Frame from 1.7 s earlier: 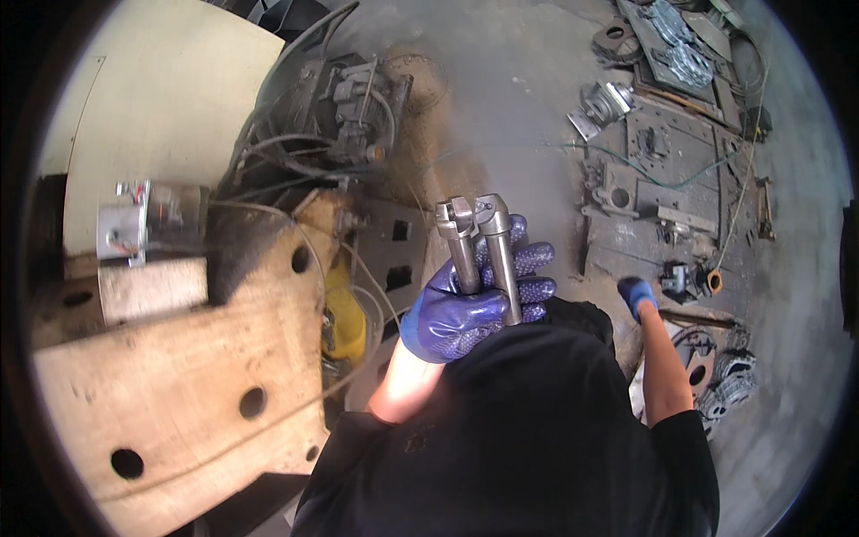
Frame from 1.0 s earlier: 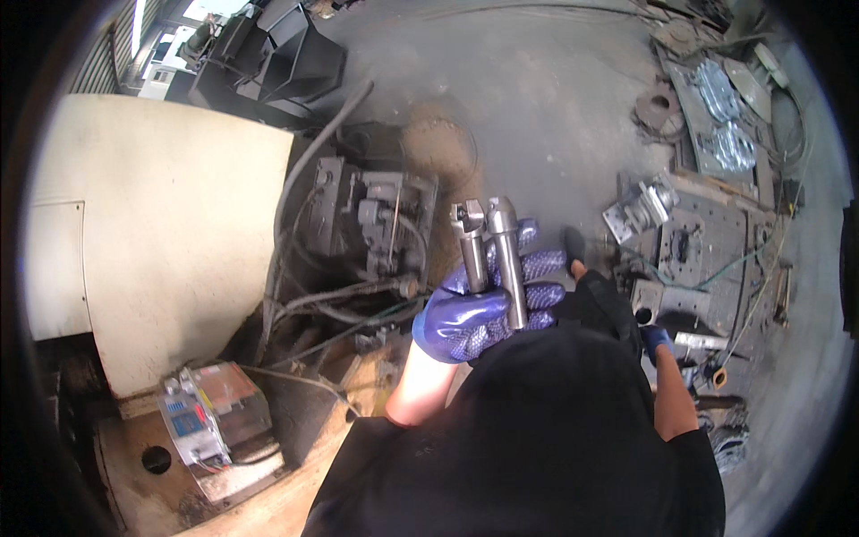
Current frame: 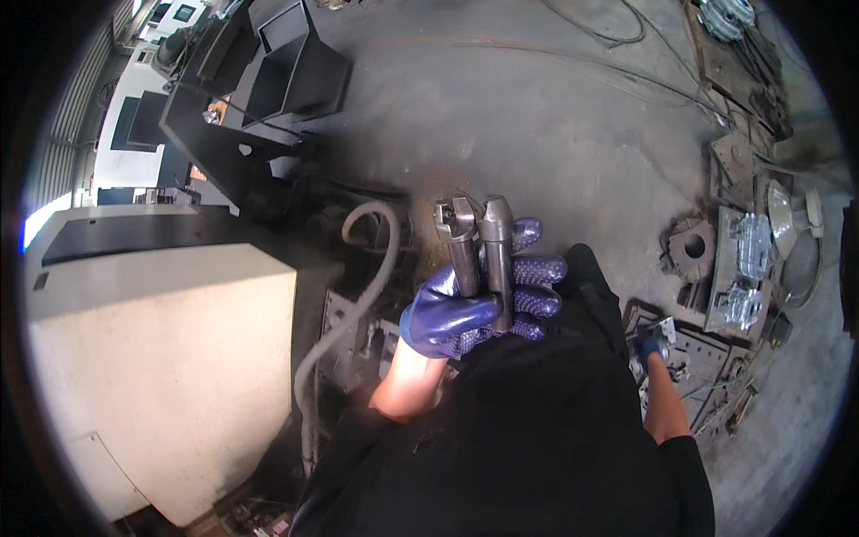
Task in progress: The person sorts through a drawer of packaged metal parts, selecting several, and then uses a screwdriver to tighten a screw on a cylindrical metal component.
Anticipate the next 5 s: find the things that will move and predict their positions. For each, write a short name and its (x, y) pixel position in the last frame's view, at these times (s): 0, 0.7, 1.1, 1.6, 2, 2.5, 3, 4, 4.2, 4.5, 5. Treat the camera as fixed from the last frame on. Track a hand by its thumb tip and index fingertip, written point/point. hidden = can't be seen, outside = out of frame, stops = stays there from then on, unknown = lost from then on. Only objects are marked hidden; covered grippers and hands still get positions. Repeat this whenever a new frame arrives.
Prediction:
pair of cylindrical steel tool holders: (481, 252) outside outside outside outside outside outside outside outside outside outside
left hand: (486, 309)/(519, 228) outside outside outside outside outside outside outside outside outside outside
right hand: (639, 332)/(637, 335) (584, 90)/(584, 91) (553, 59)/(552, 64) (507, 9)/(509, 13) outside outside outside outside outside outside outside

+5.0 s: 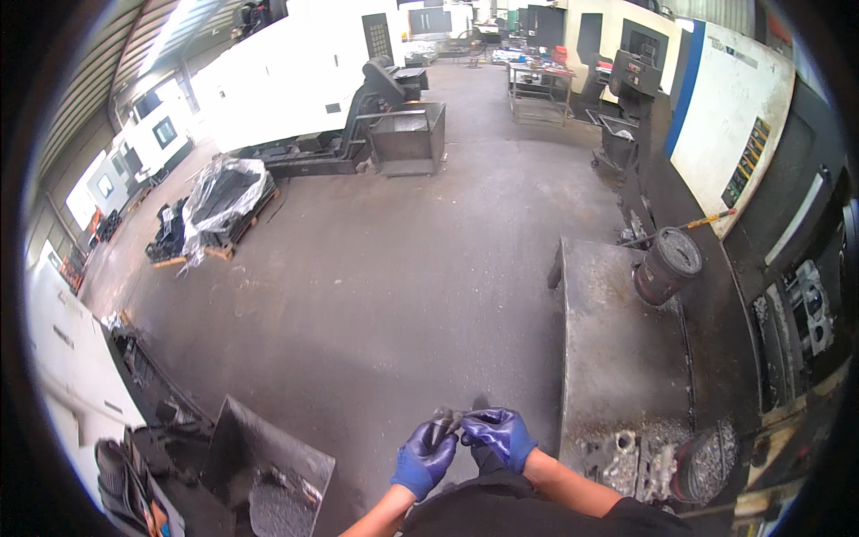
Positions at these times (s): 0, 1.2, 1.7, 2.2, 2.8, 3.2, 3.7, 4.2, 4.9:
pair of cylindrical steel tool holders: (442, 430) (477, 128) (474, 96) (484, 74) (495, 62) (502, 60) (518, 56) (530, 55) (529, 53)
left hand: (451, 438)/(446, 423) (478, 127)/(481, 132) (479, 97)/(478, 99) (486, 74)/(487, 77) (497, 62)/(497, 65) (504, 59)/(504, 62) (520, 55)/(520, 58) (531, 54)/(531, 58) (529, 50)/(531, 56)
right hand: (466, 421)/(462, 420) (540, 167)/(538, 171) (500, 98)/(499, 101) (549, 156)/(547, 157) (532, 103)/(534, 107) (529, 83)/(529, 86) (538, 79)/(539, 81) stops

